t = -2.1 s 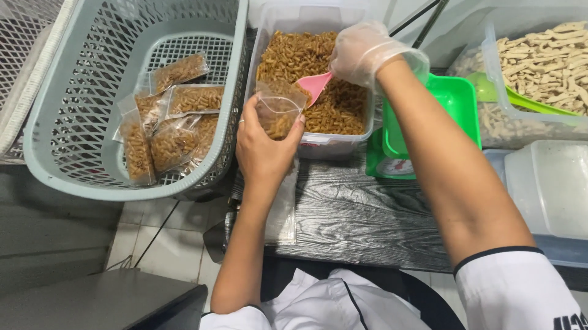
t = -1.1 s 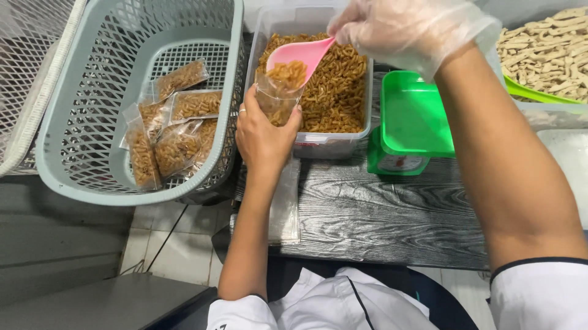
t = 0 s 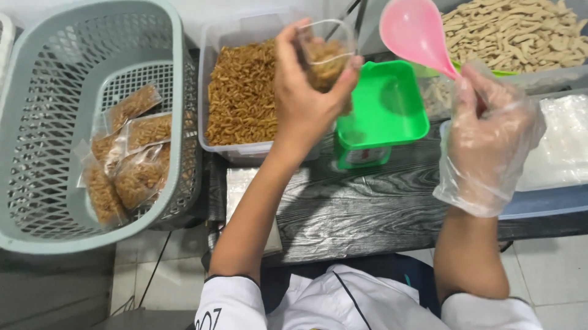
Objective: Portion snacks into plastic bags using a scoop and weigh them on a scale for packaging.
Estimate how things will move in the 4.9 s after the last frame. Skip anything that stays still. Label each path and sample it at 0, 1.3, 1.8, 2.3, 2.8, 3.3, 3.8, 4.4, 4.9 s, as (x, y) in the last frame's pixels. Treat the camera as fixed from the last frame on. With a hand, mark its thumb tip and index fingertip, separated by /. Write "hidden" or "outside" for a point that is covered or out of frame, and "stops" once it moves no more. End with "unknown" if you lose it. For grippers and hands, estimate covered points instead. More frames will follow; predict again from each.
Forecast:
pink plastic scoop: (423, 39) (457, 64) (341, 66) (276, 100) (267, 108) (255, 115) stops
clear zip bag: (326, 57) (390, 59) (273, 67) (204, 122) (220, 115) (249, 140) (285, 188) (288, 189) (283, 184)
left hand: (358, 64)/(307, 25) (410, 85)/(376, 38) (313, 80)/(258, 33) (243, 127)/(188, 104) (259, 127)/(202, 100) (283, 157)/(233, 116) (284, 184)/(274, 163) (274, 173)/(267, 165) (269, 174)/(264, 167)
right hand: (466, 83)/(466, 64) (484, 115)/(488, 98) (381, 93)/(378, 99) (286, 108)/(291, 112) (273, 120)/(283, 120) (250, 157)/(246, 122) (279, 184)/(282, 184) (286, 175)/(293, 138) (276, 169)/(277, 166)

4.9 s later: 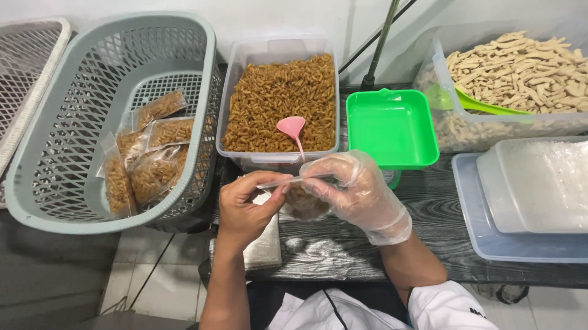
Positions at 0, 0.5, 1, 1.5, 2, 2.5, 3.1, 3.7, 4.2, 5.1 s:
clear zip bag: (304, 196) (298, 198) (296, 202) (293, 200) (290, 192) (290, 188) (290, 183) (290, 167) (141, 116) (165, 135)
left hand: (291, 186)/(287, 179) (290, 187)/(286, 185) (289, 190)/(286, 188) (283, 191)/(283, 188) (277, 175)/(279, 179) (277, 174)/(274, 172) (267, 165)/(269, 165) (253, 145)/(256, 144) (133, 120)/(39, 117) (287, 197)/(264, 173)
right hand: (300, 181)/(301, 179) (302, 180)/(302, 179) (298, 187)/(300, 184) (297, 186)/(299, 184) (297, 180)/(295, 179) (297, 174)/(306, 171) (303, 170)/(308, 166) (267, 192)/(279, 161) (169, 141)/(196, 144) (268, 156)/(266, 151)

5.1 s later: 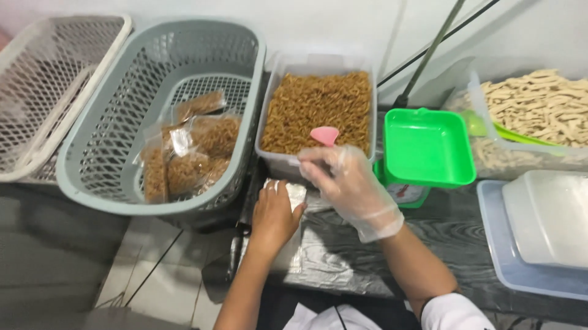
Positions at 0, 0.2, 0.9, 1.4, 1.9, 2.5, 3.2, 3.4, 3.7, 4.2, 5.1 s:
clear zip bag: hidden hidden hidden hidden (281, 221) (285, 199) (290, 180) (288, 176) (289, 172) (306, 170) (302, 168)
left hand: (303, 208)/(284, 182) (305, 203)/(273, 177) (303, 204)/(266, 179) (296, 205)/(263, 179) (290, 207)/(247, 171) (312, 208)/(287, 160) (329, 192)/(304, 148) (333, 187)/(297, 142) (331, 174)/(306, 127) (335, 175)/(311, 139) (340, 173)/(304, 132)
right hand: (300, 165)/(297, 160) (312, 173)/(309, 168) (317, 173)/(313, 172) (316, 175)/(311, 172) (308, 184)/(306, 172) (299, 191)/(298, 183) (312, 184)/(310, 151) (328, 171)/(322, 159) (324, 176)/(326, 151) (333, 166)/(336, 151) (333, 164)/(333, 154)

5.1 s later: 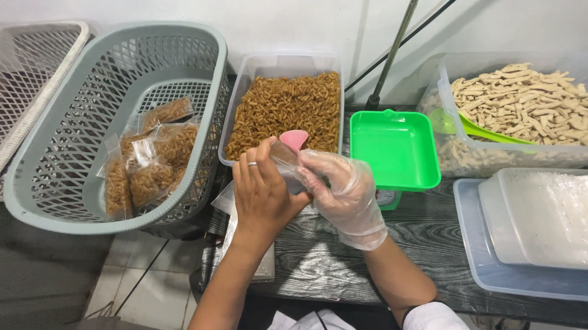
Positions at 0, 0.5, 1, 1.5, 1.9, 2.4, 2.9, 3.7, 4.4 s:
clear zip bag: (274, 174) (266, 185) (280, 160) (280, 136) (280, 137) (282, 148) (291, 157) (293, 154) (278, 182)
left hand: (313, 178)/(271, 139) (320, 193)/(301, 155) (313, 175)/(286, 132) (255, 135)/(238, 119) (255, 135)/(240, 122) (244, 135)/(244, 142) (245, 140)/(239, 136) (233, 138)/(235, 135) (312, 201)/(296, 165)
right hand: (300, 171)/(300, 161) (313, 188)/(299, 191) (302, 160)/(299, 150) (308, 163)/(312, 144) (306, 165)/(311, 145) (309, 170)/(312, 151) (307, 179)/(316, 146) (311, 183)/(320, 144) (296, 185)/(293, 171)

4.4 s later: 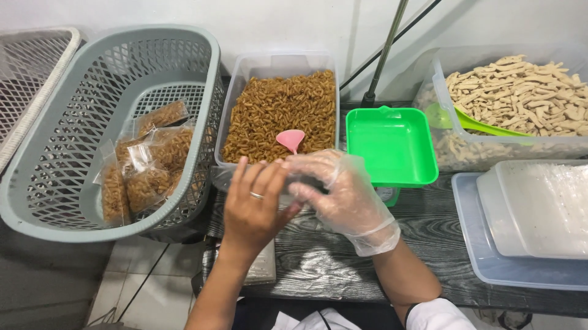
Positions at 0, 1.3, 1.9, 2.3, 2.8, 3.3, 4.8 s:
pink plastic scoop: (291, 141) (299, 110) (293, 124) (285, 123) (284, 127) (285, 97) (345, 196)
clear zip bag: (271, 182) (252, 145) (258, 143) (255, 141) (252, 141) (253, 137) (257, 137)
left hand: (305, 200)/(288, 165) (280, 161)/(232, 126) (282, 159)/(232, 126) (279, 157)/(232, 130) (273, 152)/(229, 129) (274, 148)/(230, 126) (289, 147)/(232, 122)
right hand: (288, 185)/(284, 170) (312, 93)/(325, 90) (311, 109)/(316, 110) (313, 108)/(319, 112) (317, 109)/(322, 117) (322, 83)/(328, 93) (336, 201)/(336, 197)

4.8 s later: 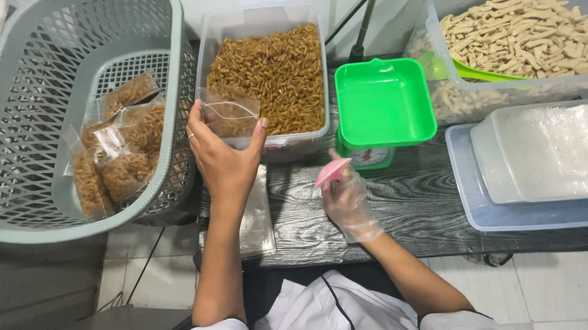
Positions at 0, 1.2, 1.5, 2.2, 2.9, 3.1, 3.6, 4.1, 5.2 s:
pink plastic scoop: (333, 171) (343, 138) (343, 152) (292, 110) (262, 94) (262, 102) (258, 82) (263, 54) (267, 97)
clear zip bag: (230, 116) (232, 116) (234, 118) (230, 119) (225, 122) (224, 121) (220, 118) (230, 101) (219, 118)
green kitchen scale: (381, 112) (412, 103) stops
left hand: (267, 125)/(199, 103) (270, 128)/(202, 103) (272, 129)/(205, 105) (265, 130)/(196, 106) (249, 130)/(195, 110) (248, 131)/(193, 111) (245, 126)/(190, 107) (255, 109)/(198, 88) (252, 125)/(186, 102)
right hand: (324, 177)/(323, 173) (333, 162)/(341, 145) (345, 169)/(351, 176) (314, 135)/(333, 156) (260, 85)/(293, 88) (287, 91)/(294, 103) (285, 75)/(293, 79) (290, 34)/(317, 49) (291, 65)/(293, 56)

